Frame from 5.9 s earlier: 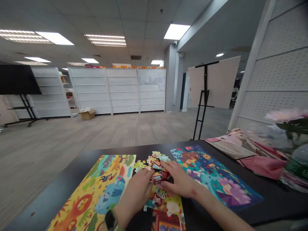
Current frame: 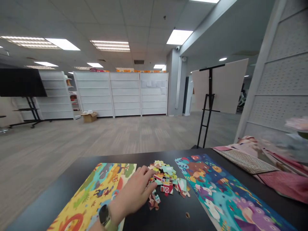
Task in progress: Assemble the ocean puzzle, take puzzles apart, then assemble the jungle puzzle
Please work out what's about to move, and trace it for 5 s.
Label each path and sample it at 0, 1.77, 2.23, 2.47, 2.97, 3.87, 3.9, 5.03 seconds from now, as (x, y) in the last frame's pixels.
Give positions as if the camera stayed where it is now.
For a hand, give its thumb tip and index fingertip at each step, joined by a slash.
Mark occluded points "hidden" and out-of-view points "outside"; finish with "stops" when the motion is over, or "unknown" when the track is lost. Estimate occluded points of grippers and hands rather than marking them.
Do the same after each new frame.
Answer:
colorful farm puzzle pieces: (165, 181) (156, 176) (156, 184) (156, 183) (154, 184) (158, 185) stops
left hand: (155, 186)/(159, 178) (153, 181)/(157, 171) (156, 200)/(153, 165) (160, 188)/(158, 163) (149, 198)/(153, 172) (152, 176)/(150, 165) (153, 176)/(152, 165) (140, 200)/(150, 172)

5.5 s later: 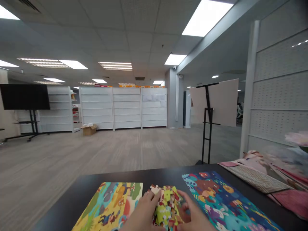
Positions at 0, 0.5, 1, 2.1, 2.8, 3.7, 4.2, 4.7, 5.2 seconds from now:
left hand: outside/(162, 192) outside/(165, 201) outside/(155, 191) (153, 207)/(152, 200) (156, 189)/(152, 190) outside/(156, 190) outside/(162, 192) outside/(160, 187) (167, 230)/(161, 185)
right hand: (184, 230)/(177, 192) (191, 196)/(183, 181) (173, 202)/(168, 185) (171, 191)/(166, 189) (172, 191)/(166, 183) (174, 229)/(162, 196) (171, 213)/(163, 189) (169, 224)/(162, 185) (170, 194)/(167, 188)

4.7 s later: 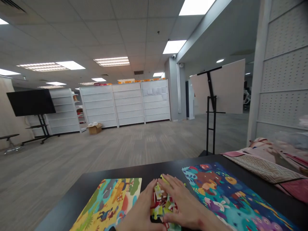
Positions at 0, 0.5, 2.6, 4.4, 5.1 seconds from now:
colorful farm puzzle pieces: (162, 203) (163, 202) (171, 202) stops
yellow jungle animal puzzle: (109, 205) (109, 205) outside outside outside
left hand: outside/(157, 182) (163, 226)/(158, 180) outside outside outside
right hand: (164, 220)/(159, 180) (167, 189)/(164, 183) outside outside outside

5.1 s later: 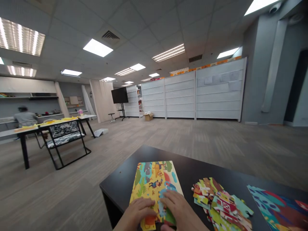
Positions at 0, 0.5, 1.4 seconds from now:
yellow jungle animal puzzle: (156, 189) (157, 185) (157, 182)
left hand: outside/(156, 217) (150, 206)/(153, 201) (146, 191)/(148, 194)
right hand: (162, 230)/(159, 203) (162, 214)/(160, 203) (172, 203)/(160, 193)

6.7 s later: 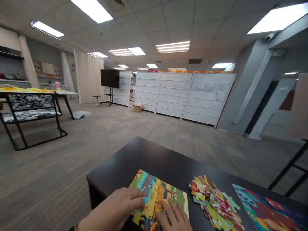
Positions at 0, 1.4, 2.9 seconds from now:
yellow jungle animal puzzle: (158, 200) (149, 182) (150, 176)
left hand: (132, 209)/(146, 214) (144, 185)/(153, 177) (148, 182)/(145, 184)
right hand: (159, 221)/(157, 213) (153, 211)/(149, 192) (158, 184)/(153, 179)

